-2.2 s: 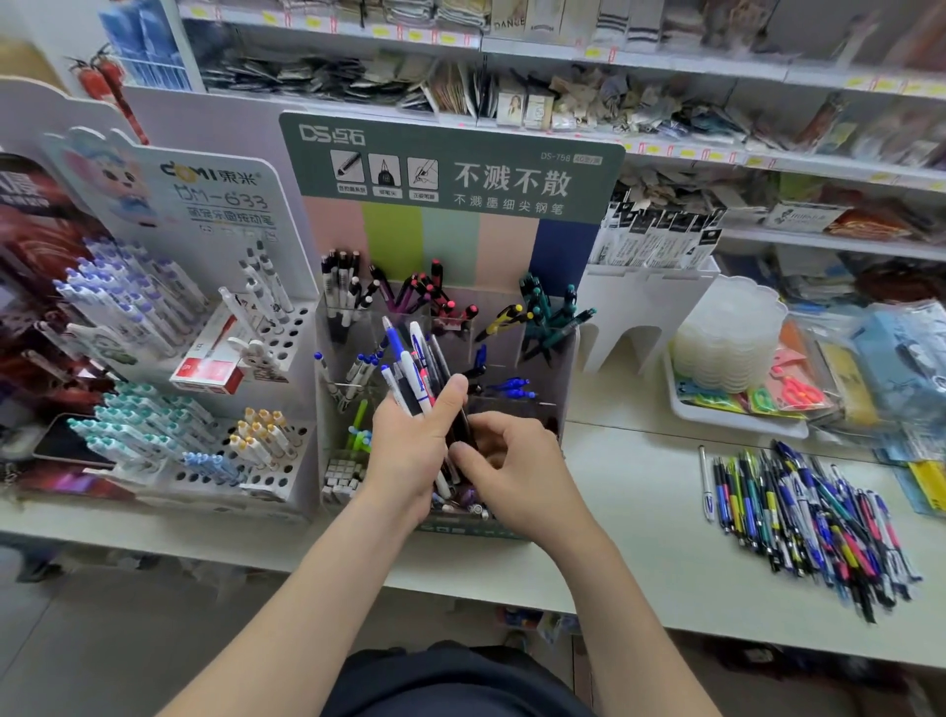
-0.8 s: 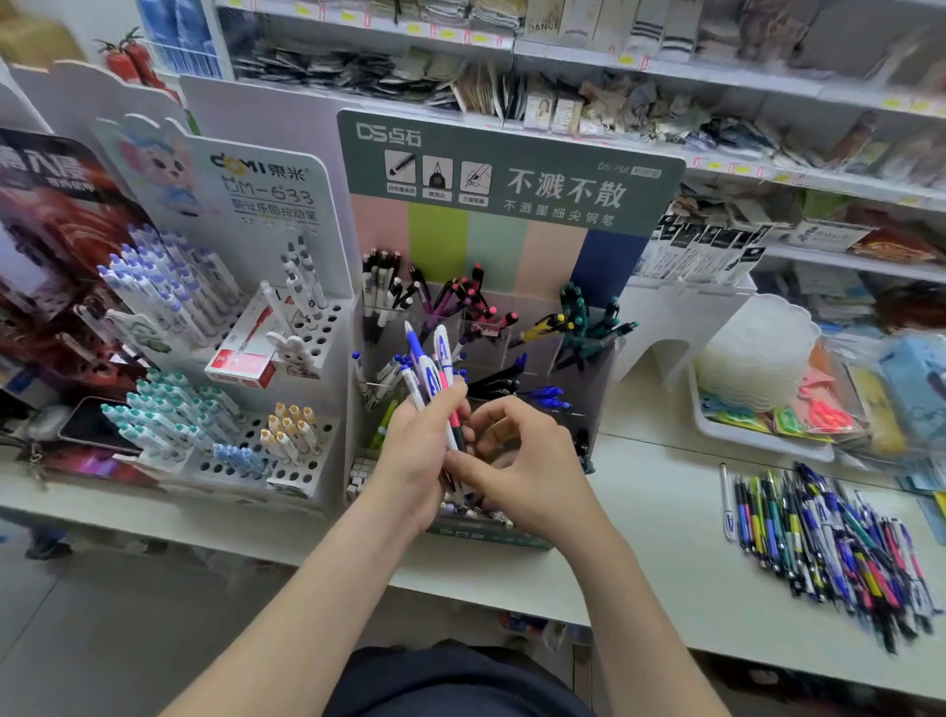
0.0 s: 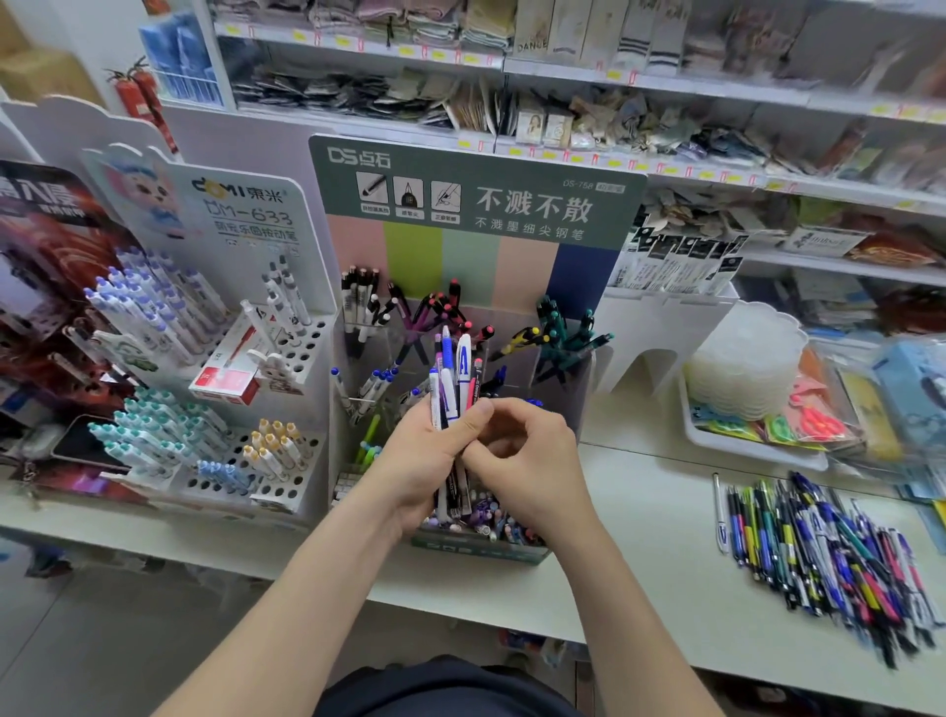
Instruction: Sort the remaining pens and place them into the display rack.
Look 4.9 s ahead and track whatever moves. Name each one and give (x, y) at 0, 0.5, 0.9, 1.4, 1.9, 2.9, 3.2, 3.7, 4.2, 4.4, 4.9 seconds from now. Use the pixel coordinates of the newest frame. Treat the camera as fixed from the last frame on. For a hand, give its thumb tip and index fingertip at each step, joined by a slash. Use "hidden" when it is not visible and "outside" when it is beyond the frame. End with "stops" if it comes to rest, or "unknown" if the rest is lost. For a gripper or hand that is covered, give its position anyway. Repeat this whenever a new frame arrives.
bunch of assorted pens: (452, 387) (441, 401) (429, 418) (445, 426) (452, 415) (458, 442) (424, 396) (403, 396) (386, 399) (393, 388) (353, 395)
red pen with black grip: (475, 387) (565, 309) (524, 319) (483, 329) stops
white pens with blue clips: (449, 390) (439, 401) (427, 419) (522, 391) (489, 416) (492, 388) (437, 406) (410, 407) (395, 405) (408, 387) (381, 379)
left hand: (486, 406)/(494, 407) (463, 406)/(473, 411) (456, 408)/(466, 382) (477, 413)/(480, 420) (476, 390)/(498, 417) (494, 451)/(472, 454) (455, 374)/(454, 405) (430, 384)/(434, 403) (422, 379)/(425, 399) (419, 366)/(421, 377) (376, 376)/(381, 369)
right hand: (468, 441)/(466, 416) (533, 334)/(584, 278) (481, 314)/(482, 301) (534, 360)/(541, 356) (501, 376)/(505, 367) (525, 350)/(526, 353) (470, 417)/(468, 404) (420, 476)/(431, 437) (418, 464)/(408, 432) (430, 431)/(417, 421) (403, 406)/(390, 408)

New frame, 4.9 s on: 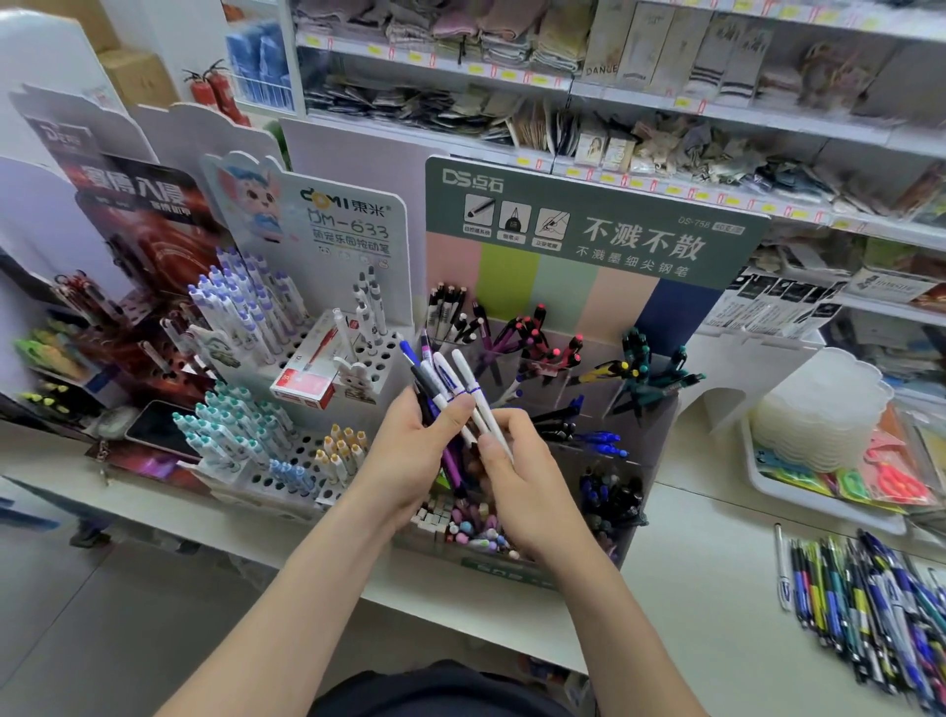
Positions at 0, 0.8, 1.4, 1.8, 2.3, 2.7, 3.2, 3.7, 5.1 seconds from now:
bunch of assorted pens: (440, 414) (378, 388) (375, 398) (386, 420) (446, 444) (472, 469) (509, 457) (503, 407) (451, 369)
white pens with blue clips: (466, 399) (454, 378) (433, 396) hidden hidden hidden (485, 418) stops
purple pens with black grips: (448, 461) (385, 376) (379, 390) (381, 427) (460, 443) (488, 467) (586, 421) (537, 430) (610, 296)
left hand: (464, 396)/(467, 390) (398, 397)/(403, 402) (395, 412)/(399, 409) (389, 423)/(409, 417) (463, 448)/(483, 431) (497, 477)/(514, 471) (521, 460)/(540, 456) (509, 392)/(519, 392) (457, 372)/(474, 372)
right hand: (491, 430)/(478, 430) (493, 404)/(478, 392) (450, 409)/(461, 388) (445, 374)/(439, 346) (505, 401)/(496, 400) (512, 424)/(498, 451) (587, 423)/(570, 403) (565, 433)/(554, 428) (609, 305)/(616, 280)

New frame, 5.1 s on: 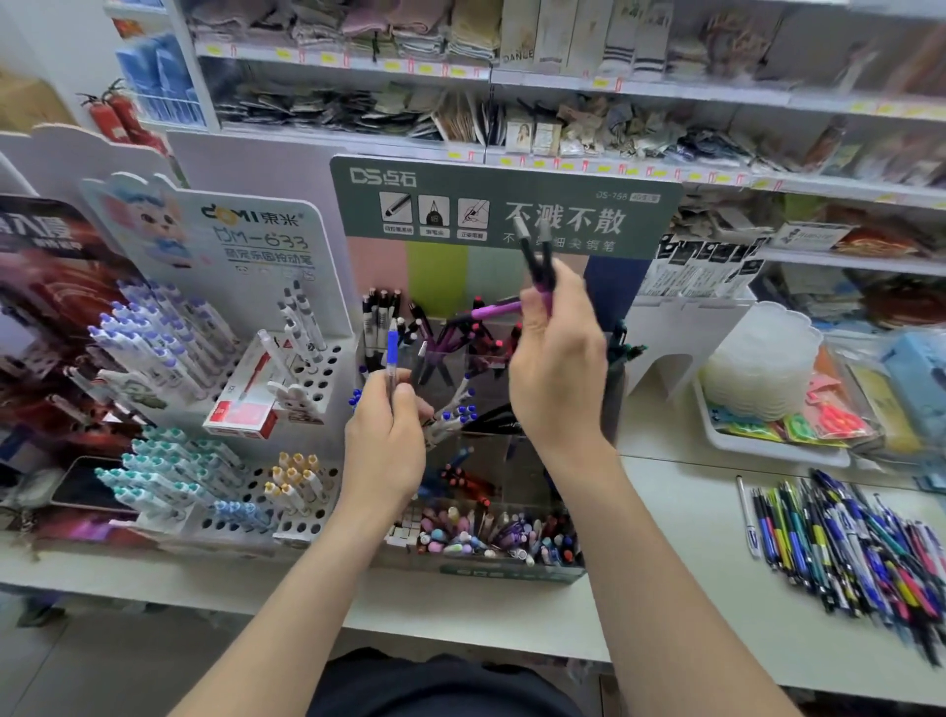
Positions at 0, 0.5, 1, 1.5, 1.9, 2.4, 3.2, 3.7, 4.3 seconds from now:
bunch of assorted pens: (392, 377) (362, 316) (353, 321) (385, 348) hidden hidden hidden hidden hidden
purple pens with black grips: (538, 281) (447, 328) (441, 338) (437, 335) stops
white pen with black grip: hidden hidden hidden (414, 344) (510, 353) (422, 336) hidden hidden hidden
pen with blue grip: (392, 358) (362, 302) (353, 306) (387, 338) (409, 363) (362, 352) (439, 385) (566, 413) (529, 421)
left hand: (399, 380)/(416, 377) (378, 329)/(393, 329) (368, 334)/(381, 332) (394, 365)/(397, 353) (399, 389)/(406, 378) (352, 363)/(369, 358) (425, 384)/(430, 383) (471, 423)/(484, 405) (482, 452)/(498, 423)
right hand: (539, 289)/(544, 263) (483, 325)/(465, 295) (450, 344)/(434, 323) (416, 333)/(409, 349) (528, 363)/(513, 354) (429, 337)/(422, 320) (446, 396)/(442, 370) (552, 411)/(554, 415) (558, 456)/(555, 398)

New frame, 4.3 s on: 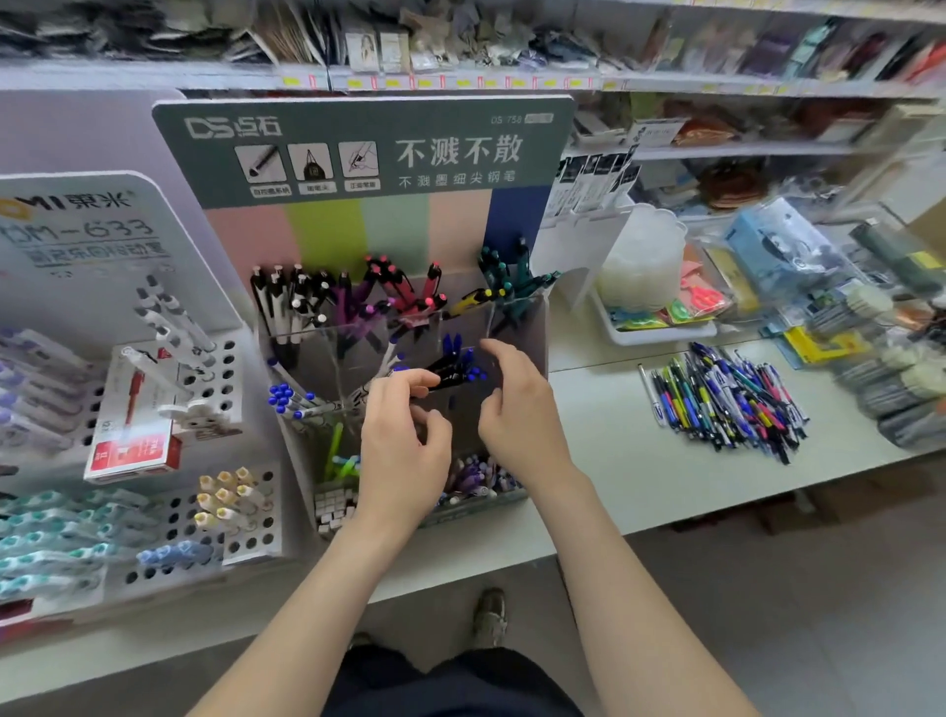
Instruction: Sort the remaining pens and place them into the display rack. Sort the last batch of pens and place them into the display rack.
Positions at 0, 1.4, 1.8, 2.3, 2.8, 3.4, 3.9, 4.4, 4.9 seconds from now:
handful of multicolored pens: (667, 396) (675, 388) (643, 395) (631, 412) (646, 392) (662, 390) (669, 390) (656, 358) (611, 362)
lime green pen: hidden hidden (634, 388) (619, 403) (634, 399) (655, 393) (661, 376) (668, 332) (619, 319)
white pen with blue clip: (650, 395) (650, 395) (619, 392) (604, 410) hidden hidden hidden hidden hidden
left hand: (430, 414)/(439, 381) (626, 434)/(625, 435) (613, 425)/(621, 427) (600, 412)/(610, 415) (623, 364)/(634, 373) (609, 473)/(605, 457) (605, 425)/(611, 434) (564, 384)/(588, 378) (548, 394)/(586, 398)
right hand: (501, 395)/(485, 340) (654, 408)/(687, 385) (638, 426)/(647, 401) (635, 433)/(633, 421) (612, 419)/(612, 403) (633, 385)/(642, 401) (640, 368)/(639, 388) (627, 335)/(639, 314) (570, 333)/(568, 357)

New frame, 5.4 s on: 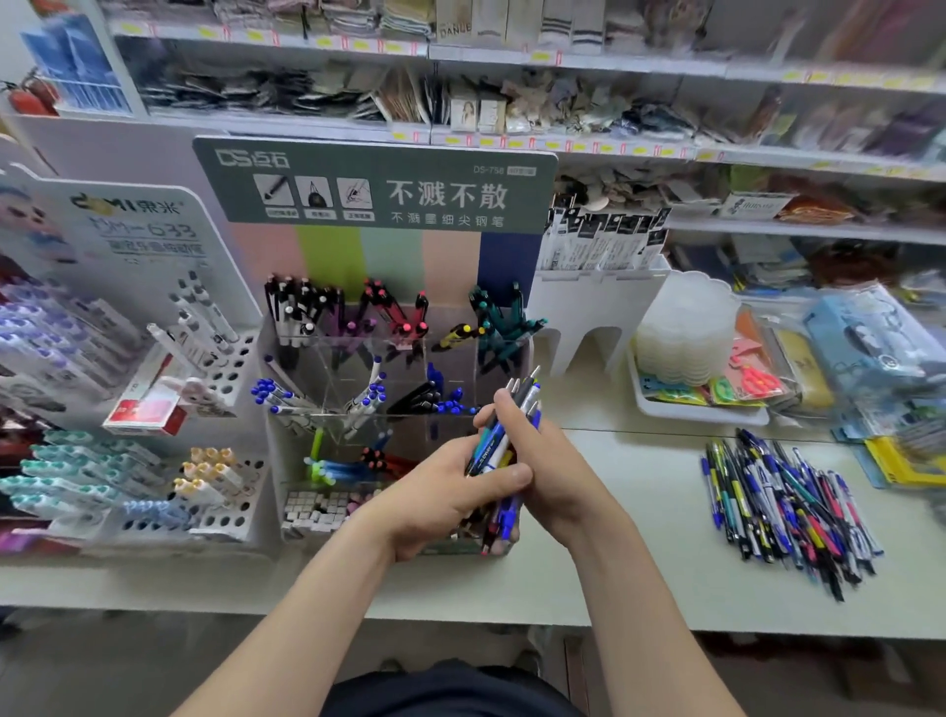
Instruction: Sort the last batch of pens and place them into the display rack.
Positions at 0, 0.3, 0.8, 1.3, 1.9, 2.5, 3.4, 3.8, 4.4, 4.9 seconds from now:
handful of multicolored pens: (503, 451) (480, 438) (460, 419) (473, 413) (448, 422) (437, 419) (391, 427) (392, 437) (230, 481) (219, 476)
blue pen: hidden (509, 426) (514, 394) (507, 384) (572, 396) (492, 395) hidden hidden hidden hidden
lime green pen: (543, 374) (520, 373) (481, 372) (493, 375) (456, 393) (437, 386) (409, 390) (428, 402) (330, 446) (310, 456)
red pen with black grip: hidden (477, 490) (463, 484) hidden hidden hidden (404, 467) (414, 469) (262, 490) (243, 482)
white pen with blue clip: hidden hidden hidden hidden (442, 412) (421, 409) (377, 414) (387, 419) (208, 467) (193, 452)
teal pen with dark grip: hidden hidden hidden hidden (426, 428) (410, 422) (364, 427) (371, 434) (197, 481) (183, 468)
left hand: (530, 467)/(525, 476) (504, 444)/(509, 454) (484, 438)/(498, 426) (491, 441)/(499, 412) (469, 453)/(474, 448) (456, 446)/(456, 416) (413, 446)/(410, 403) (417, 458)/(429, 421) (258, 483)/(249, 469) (239, 477)/(241, 463)
right hand: (495, 392)/(477, 429) (509, 404)/(484, 420) (517, 371)/(505, 406) (492, 379)/(484, 391) (609, 334)/(583, 326) (513, 399)/(514, 370) (462, 388)/(464, 365) (440, 377)/(423, 394) (339, 456)/(326, 438) (297, 432)/(285, 423)

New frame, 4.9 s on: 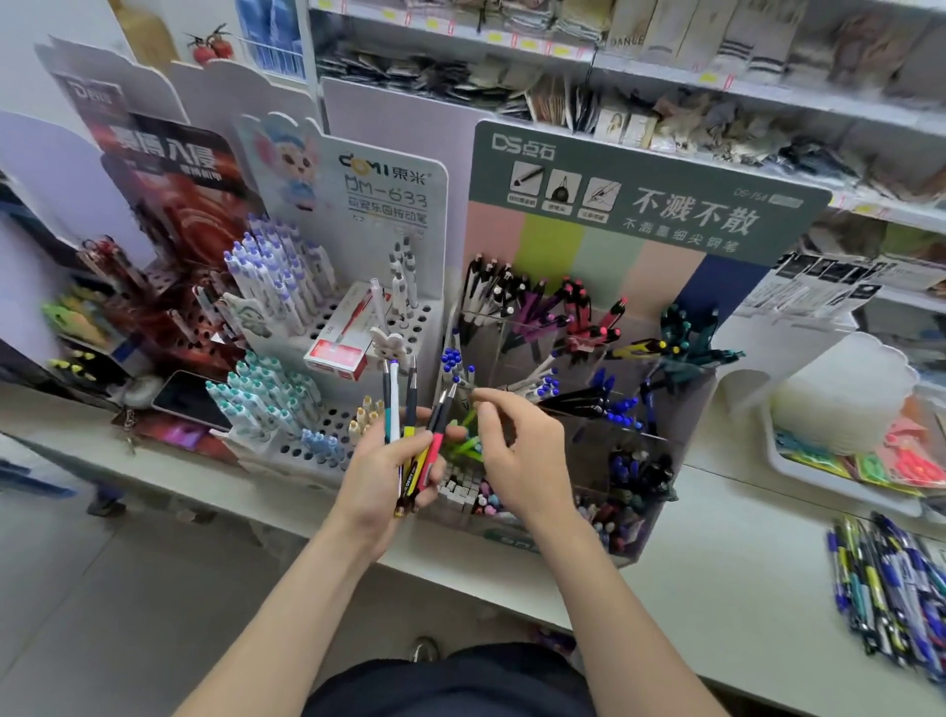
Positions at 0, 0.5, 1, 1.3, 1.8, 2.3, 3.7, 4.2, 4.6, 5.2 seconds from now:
handful of multicolored pens: (414, 429) (485, 402) (513, 378) (513, 367) (552, 373) (559, 372) (582, 405) hidden hidden hidden
red pen with black grip: (435, 441) (610, 351) (600, 310) (606, 315) stops
yellow pens with black grips: (409, 436) (491, 413) (518, 393) (520, 381) (603, 377) (661, 327) (654, 341) stops
white pen with blue clip: (395, 402) (478, 382) (503, 380) (503, 368) (550, 380) (554, 383) (590, 412) (642, 394) (522, 389) hidden
teal pen with dark grip: (387, 414) (466, 402) (485, 372) (496, 354) (542, 365) (548, 358) (572, 399) (541, 387) (494, 371) (676, 350)
left hand: (430, 434)/(434, 422) (504, 422)/(504, 406) (505, 353)/(541, 379) (520, 363)/(530, 367) (566, 377)/(568, 384) (568, 367)/(581, 375) (578, 428)/(584, 426) (545, 402)/(562, 402) (490, 389)/(510, 383) (596, 403)/(591, 369)
right hand: (487, 407)/(473, 395) (623, 360)/(603, 349) (607, 317)/(592, 292) (624, 322)/(629, 291) (611, 365)/(589, 391) (678, 338)/(692, 323) (698, 422)/(699, 409) (645, 381)/(657, 370) (538, 367)/(534, 354) (663, 355)/(656, 341)

